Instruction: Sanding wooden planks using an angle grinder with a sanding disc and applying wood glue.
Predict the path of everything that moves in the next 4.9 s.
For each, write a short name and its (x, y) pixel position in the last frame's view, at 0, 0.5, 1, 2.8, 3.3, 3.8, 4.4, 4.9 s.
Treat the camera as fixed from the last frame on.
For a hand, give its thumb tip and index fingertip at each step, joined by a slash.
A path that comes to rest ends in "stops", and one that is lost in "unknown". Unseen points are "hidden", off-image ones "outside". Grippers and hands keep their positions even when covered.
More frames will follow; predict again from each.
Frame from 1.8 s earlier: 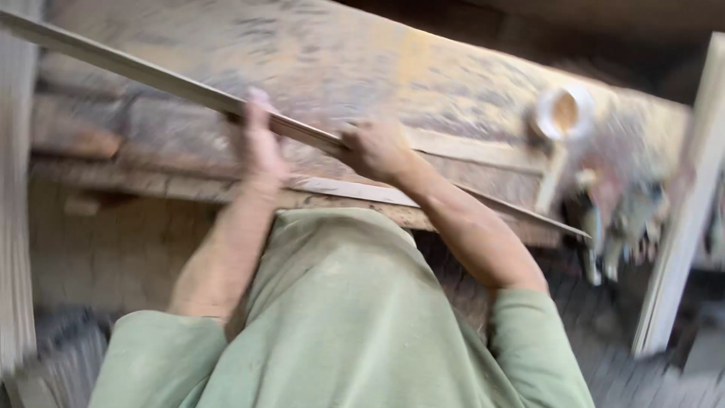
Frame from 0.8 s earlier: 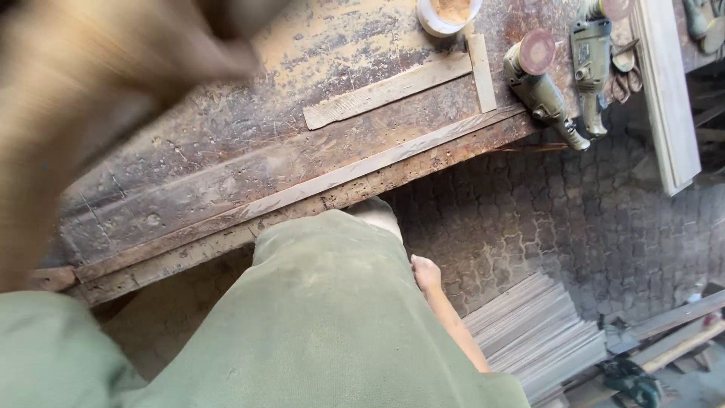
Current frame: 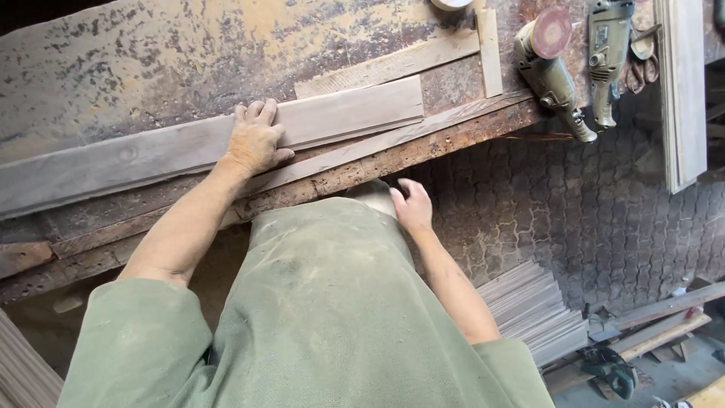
long pale wooden plank: (187, 148) (205, 153) (262, 127) (320, 128) stops
small white glue bottle: hidden hidden hidden (444, 132) (416, 115) (409, 98) (412, 98) (445, 129)
left hand: (289, 156)/(277, 135) (329, 136)/(316, 127) (359, 127)/(338, 119) (454, 133)/(443, 125) (427, 115)/(413, 105) (420, 99)/(413, 92) (424, 98)/(412, 88) (458, 129)/(440, 132)
right hand: (393, 192)/(399, 183) (368, 185)/(375, 175) (483, 131)/(484, 129) (474, 4)/outside unknown

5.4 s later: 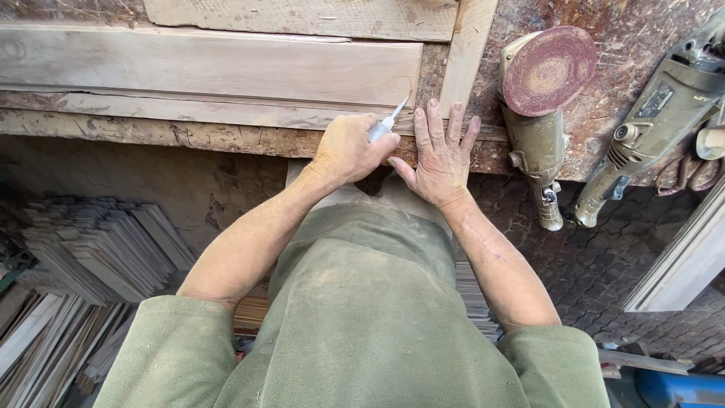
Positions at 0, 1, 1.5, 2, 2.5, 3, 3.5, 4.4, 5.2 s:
small white glue bottle: (379, 130) (382, 131) (336, 136) (295, 143) (289, 134) (299, 100) (309, 87) (309, 41) (311, 39)
worn tan sanding disc: (710, 143) (710, 143) (710, 143) (710, 143) (710, 143) (710, 143) (584, 126) (383, 98) (397, 90)
left hand: (398, 141)/(376, 142) (401, 140)/(379, 147) (351, 147)/(342, 145) (313, 149)/(305, 146) (305, 139)/(299, 137) (317, 116)/(303, 105) (322, 100)/(316, 96) (326, 50)/(315, 18) (326, 51)/(313, 34)

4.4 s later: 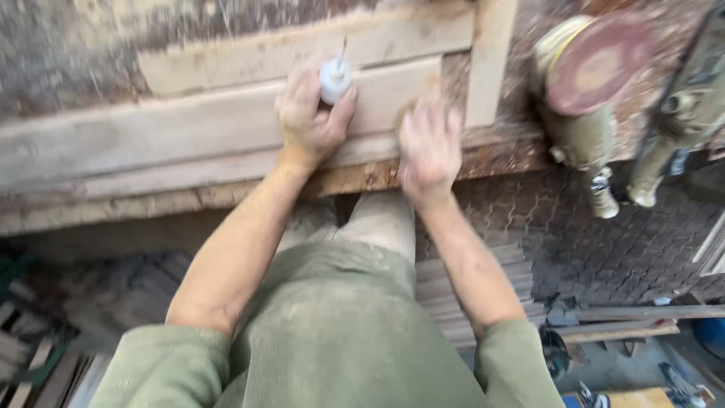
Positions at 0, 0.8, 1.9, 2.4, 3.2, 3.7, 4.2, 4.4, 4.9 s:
small white glue bottle: (334, 82) (335, 79) (403, 163) (411, 160) (402, 160) (398, 159) (355, 191) (359, 214) (523, 201)
worn tan sanding disc: (419, 121) (435, 112) (448, 166) (450, 166) (448, 167) (450, 167) outside (719, 211) outside
left hand: (353, 86)/(337, 58) (352, 87)/(338, 74) (420, 170)/(399, 174) (428, 168)/(408, 174) (419, 167)/(399, 174) (418, 167)/(398, 171) (362, 204)/(357, 192) (369, 235)/(366, 209) (443, 230)/(438, 208)
right hand: (407, 132)/(407, 114) (415, 122)/(419, 103) (445, 170)/(436, 154) (441, 169)/(438, 154) (441, 172)/(438, 153) (444, 171)/(440, 154) (708, 204)/outside outside (512, 203)/(526, 183)

